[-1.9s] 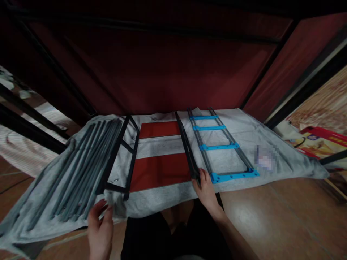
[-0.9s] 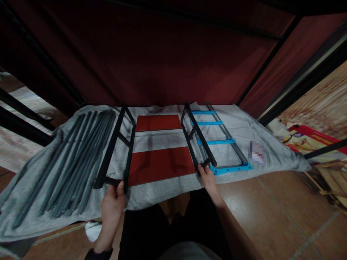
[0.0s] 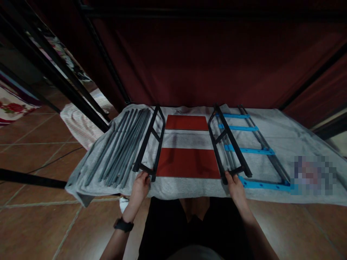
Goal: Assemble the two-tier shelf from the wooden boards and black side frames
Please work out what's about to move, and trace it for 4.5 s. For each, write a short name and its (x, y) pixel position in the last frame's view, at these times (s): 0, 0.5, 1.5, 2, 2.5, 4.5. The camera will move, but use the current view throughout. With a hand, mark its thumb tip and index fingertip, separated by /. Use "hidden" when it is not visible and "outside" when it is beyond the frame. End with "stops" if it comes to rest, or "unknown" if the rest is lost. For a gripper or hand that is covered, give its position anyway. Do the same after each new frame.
black metal side frame: (154, 136) (156, 136) (162, 135) stops
left hand: (148, 178)/(152, 174) (150, 176)/(152, 172) (220, 176)/(222, 166) (230, 176)/(230, 174) (230, 173)/(230, 172) (231, 173)/(231, 175)

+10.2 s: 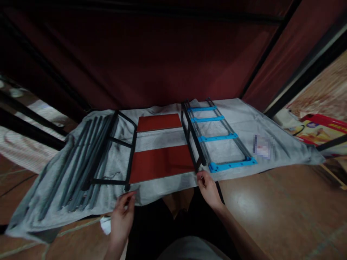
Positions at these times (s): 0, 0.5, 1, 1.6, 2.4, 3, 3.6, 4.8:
black metal side frame: (119, 144) (115, 145) (120, 150) (121, 153) stops
left hand: (135, 196)/(136, 193) (115, 190)/(120, 184) (118, 189)/(124, 186) (122, 188)/(123, 187) (119, 187)/(120, 192) (122, 188)/(123, 187) (121, 185)/(123, 189) (122, 185)/(123, 190)
right hand: (199, 179)/(196, 177) (134, 186)/(126, 182) (115, 184)/(116, 183) (113, 182)/(114, 183) (115, 183)/(114, 183) (115, 183)/(115, 184) (116, 183)/(115, 183) (115, 183)/(112, 185)

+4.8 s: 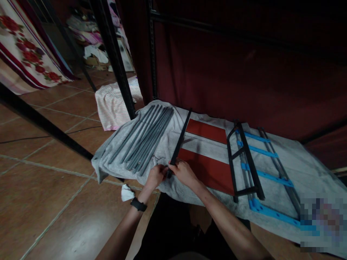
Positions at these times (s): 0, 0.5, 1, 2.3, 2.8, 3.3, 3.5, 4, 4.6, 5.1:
black metal side frame: (180, 143) (180, 143) (180, 143) (180, 139) stops
wide red-brown wooden board: (205, 171) (205, 171) (205, 171) (205, 171) (201, 169) (203, 169) (205, 169) (209, 173) (214, 180) (216, 181)
right hand: (170, 165)/(166, 165) (170, 166)/(167, 166) (170, 166)/(167, 166) (177, 169)/(172, 163) (203, 156)/(203, 157) (200, 155)/(201, 157) (200, 154)/(204, 157) (205, 161)/(208, 160) (207, 174)/(209, 172) (195, 176)/(191, 157)

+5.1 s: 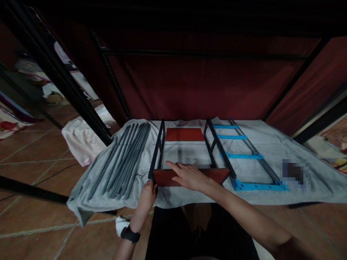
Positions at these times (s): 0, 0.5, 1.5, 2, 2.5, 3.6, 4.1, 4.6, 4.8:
left hand: (155, 185)/(156, 184) (151, 187)/(158, 183) (153, 185)/(155, 186) (154, 184)/(155, 189) (152, 187)/(155, 190) (151, 187)/(155, 184) (157, 179)/(156, 170) (155, 182)/(155, 171) (141, 184)/(144, 178)
right hand: (174, 179)/(166, 163) (158, 177)/(147, 171) (160, 173)/(149, 169) (161, 173)/(149, 169) (160, 175)/(148, 170) (160, 177)/(149, 171) (164, 178)/(156, 167) (162, 179)/(154, 168) (163, 179)/(153, 169)

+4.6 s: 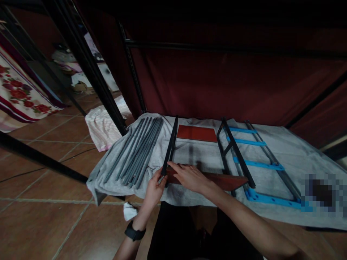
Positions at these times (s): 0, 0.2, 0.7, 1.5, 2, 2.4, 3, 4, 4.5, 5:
black metal side frame: (171, 147) (170, 148) (168, 148) (168, 148) (168, 149) (168, 149) (164, 150) (164, 149) (165, 150) (167, 149)
wide red-brown wooden board: (205, 180) (205, 179) (204, 179) (204, 180) (203, 180) (203, 179) (198, 180) (196, 178) (199, 178) (201, 178)
left hand: (167, 177)/(167, 167) (152, 177)/(155, 171) (153, 169)/(158, 166) (145, 169)/(144, 171) (148, 173)/(153, 168) (149, 168)/(153, 168) (154, 170)/(158, 170) (157, 169)/(163, 170) (159, 169)/(163, 170) (160, 168)/(163, 168)

